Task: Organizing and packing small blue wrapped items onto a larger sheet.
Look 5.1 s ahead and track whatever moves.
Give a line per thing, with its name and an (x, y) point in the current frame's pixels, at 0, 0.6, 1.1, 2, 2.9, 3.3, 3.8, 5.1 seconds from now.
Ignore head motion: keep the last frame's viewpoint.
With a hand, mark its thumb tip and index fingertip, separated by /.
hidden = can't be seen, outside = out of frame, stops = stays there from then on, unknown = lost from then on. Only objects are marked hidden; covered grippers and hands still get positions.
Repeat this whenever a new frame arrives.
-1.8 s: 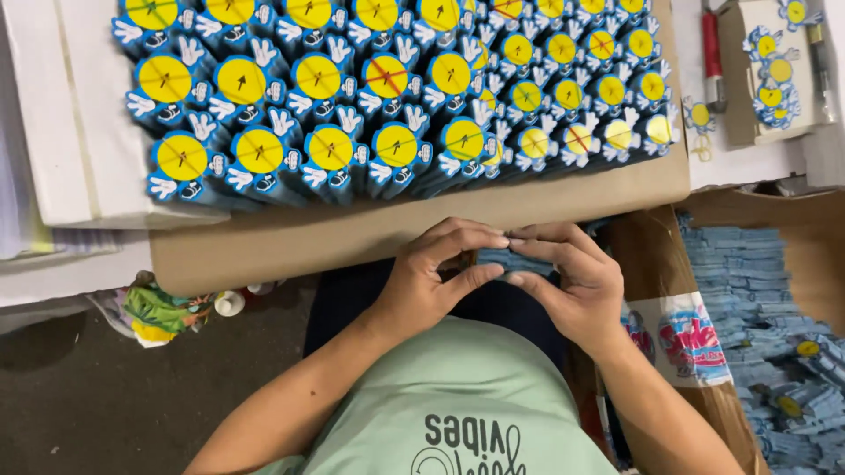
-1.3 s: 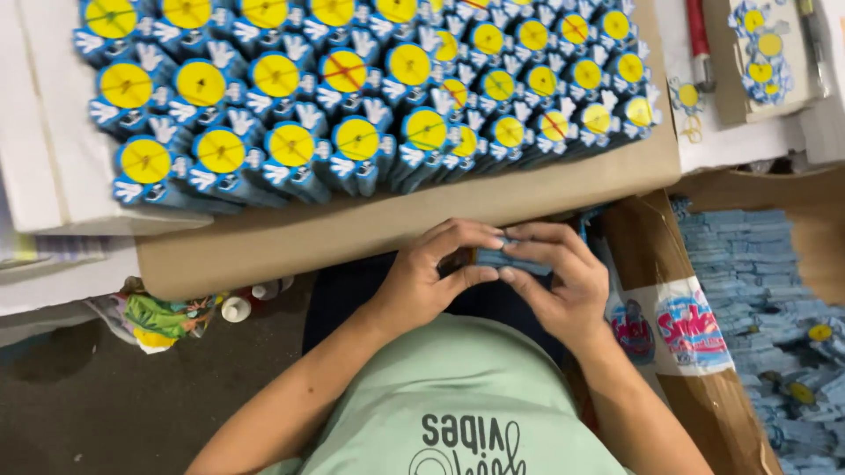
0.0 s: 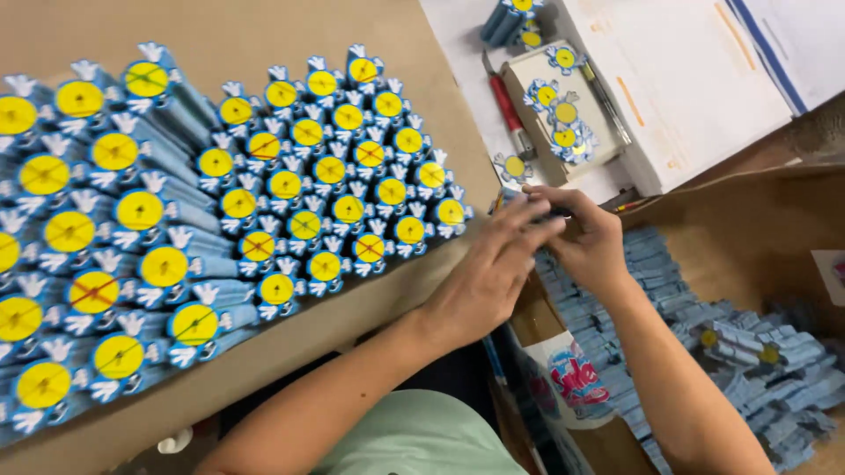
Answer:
blue bundle of cutouts with red-crossed yellow face: (531, 205) (560, 220) (561, 223) (556, 221) (546, 228) (550, 229) (528, 299) outside
left hand: (527, 266)/(556, 222) (540, 243)/(549, 196) (532, 233)/(536, 187) (550, 233)/(545, 211) (550, 239)/(548, 217) (549, 245)/(550, 222) (504, 317)/(517, 265) outside
right hand: (533, 226)/(543, 195) (548, 226)/(550, 207) (549, 248)/(554, 206) (551, 243)/(555, 217) (549, 246)/(557, 226) (552, 260)/(569, 212) (534, 325)/(560, 254) outside/(253, 418)

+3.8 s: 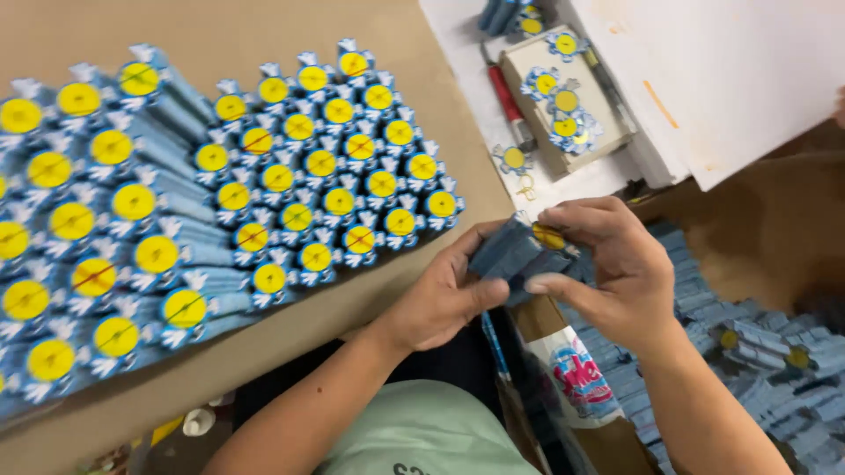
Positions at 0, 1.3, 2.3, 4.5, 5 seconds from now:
blue bundle of cutouts with red-crossed yellow face: (523, 256) (202, 461) (188, 143) hidden (194, 62)
left hand: (502, 278)/(518, 231) outside/(205, 449) (132, 81)/(148, 51) unknown
right hand: (532, 285)/(556, 214) outside/(265, 361) (214, 185)/(192, 88) (812, 289)/(833, 307) unknown

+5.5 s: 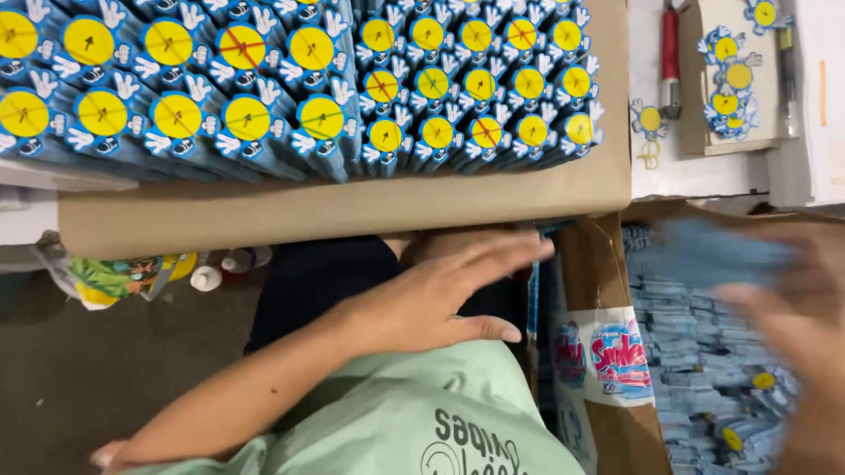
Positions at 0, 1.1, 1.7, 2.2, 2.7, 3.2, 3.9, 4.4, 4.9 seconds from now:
blue bundle of cutouts with yellow face: hidden (352, 239) (334, 238) (341, 239) (346, 232) (348, 224) (372, 283) (513, 51) outside
left hand: (512, 346)/(547, 269) (336, 248)/(332, 218) (324, 233)/(327, 209) (331, 268)/(327, 215) (331, 261)/(324, 213) (336, 256)/(329, 211) (341, 279)/(389, 248) (429, 192)/(500, 204) (425, 278)/(451, 294)

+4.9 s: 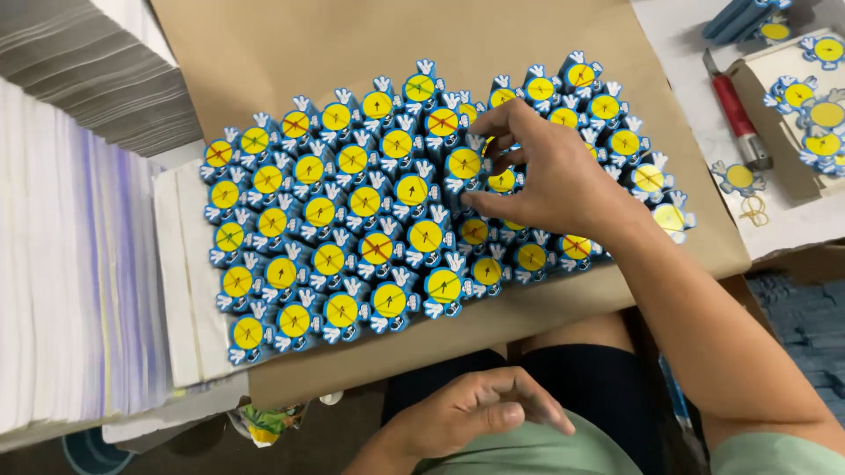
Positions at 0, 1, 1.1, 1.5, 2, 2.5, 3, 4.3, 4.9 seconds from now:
left hand: (522, 415)/(549, 418) outside/(476, 429) (454, 338)/(460, 271) (472, 71)/(458, 85) (471, 83)/(458, 86) (472, 80)/(459, 85) (471, 85)/(462, 86) (461, 16)/(453, 75) (461, 42)/(458, 48)
right hand: (470, 201)/(483, 133) (468, 221)/(461, 154) (470, 221)/(463, 156) (478, 218)/(469, 154) (454, 225)/(438, 152) (453, 219)/(441, 154) (465, 198)/(464, 145) (454, 177)/(470, 118) (450, 176)/(486, 121)

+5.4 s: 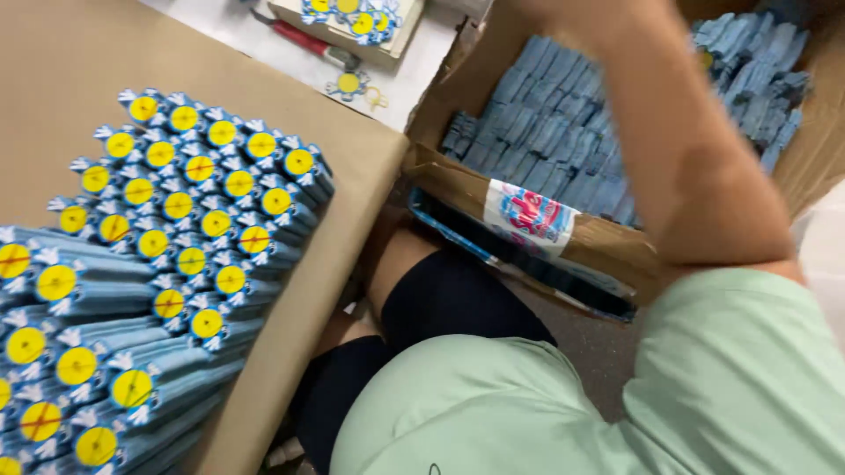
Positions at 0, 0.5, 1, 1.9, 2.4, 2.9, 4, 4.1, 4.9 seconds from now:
blue bundle of cutouts with green-crossed yellow face: hidden (675, 100) (471, 262) (275, 448) (282, 441) (266, 463) (267, 457) (266, 456) (286, 473)

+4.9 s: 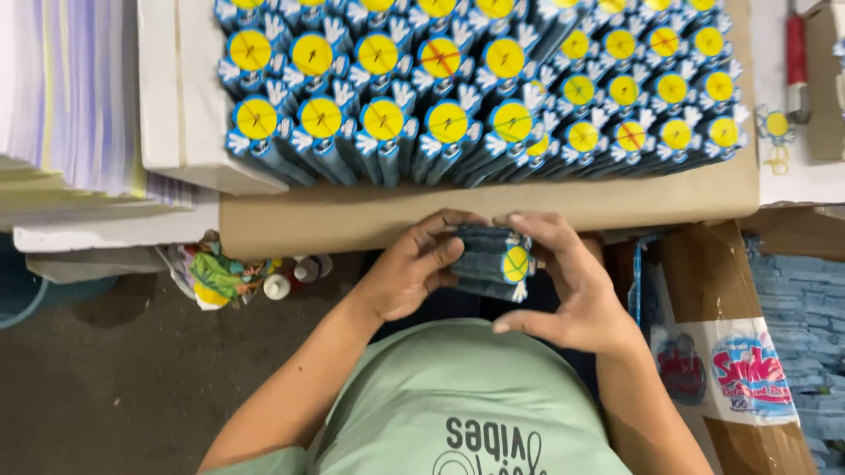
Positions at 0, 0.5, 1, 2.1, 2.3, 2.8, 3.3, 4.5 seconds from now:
blue bundle of cutouts with green-crossed yellow face: (491, 261) (515, 274) (536, 242) (539, 90) (551, 76) (551, 76) (551, 76) hidden
left hand: (461, 243)/(480, 224) (482, 261)/(513, 235) (506, 249)/(542, 217) (508, 229)/(531, 229) (513, 231)/(534, 233) (569, 270)/(582, 279) (610, 282)/(614, 285) (525, 380)/(493, 380)
right hand: (496, 324)/(512, 220) (515, 317)/(541, 227) (539, 266)/(593, 218) (541, 134)/(579, 41) (557, 152)/(601, 42) (788, 343)/(814, 298) (841, 422)/outside (590, 310)/(607, 259)

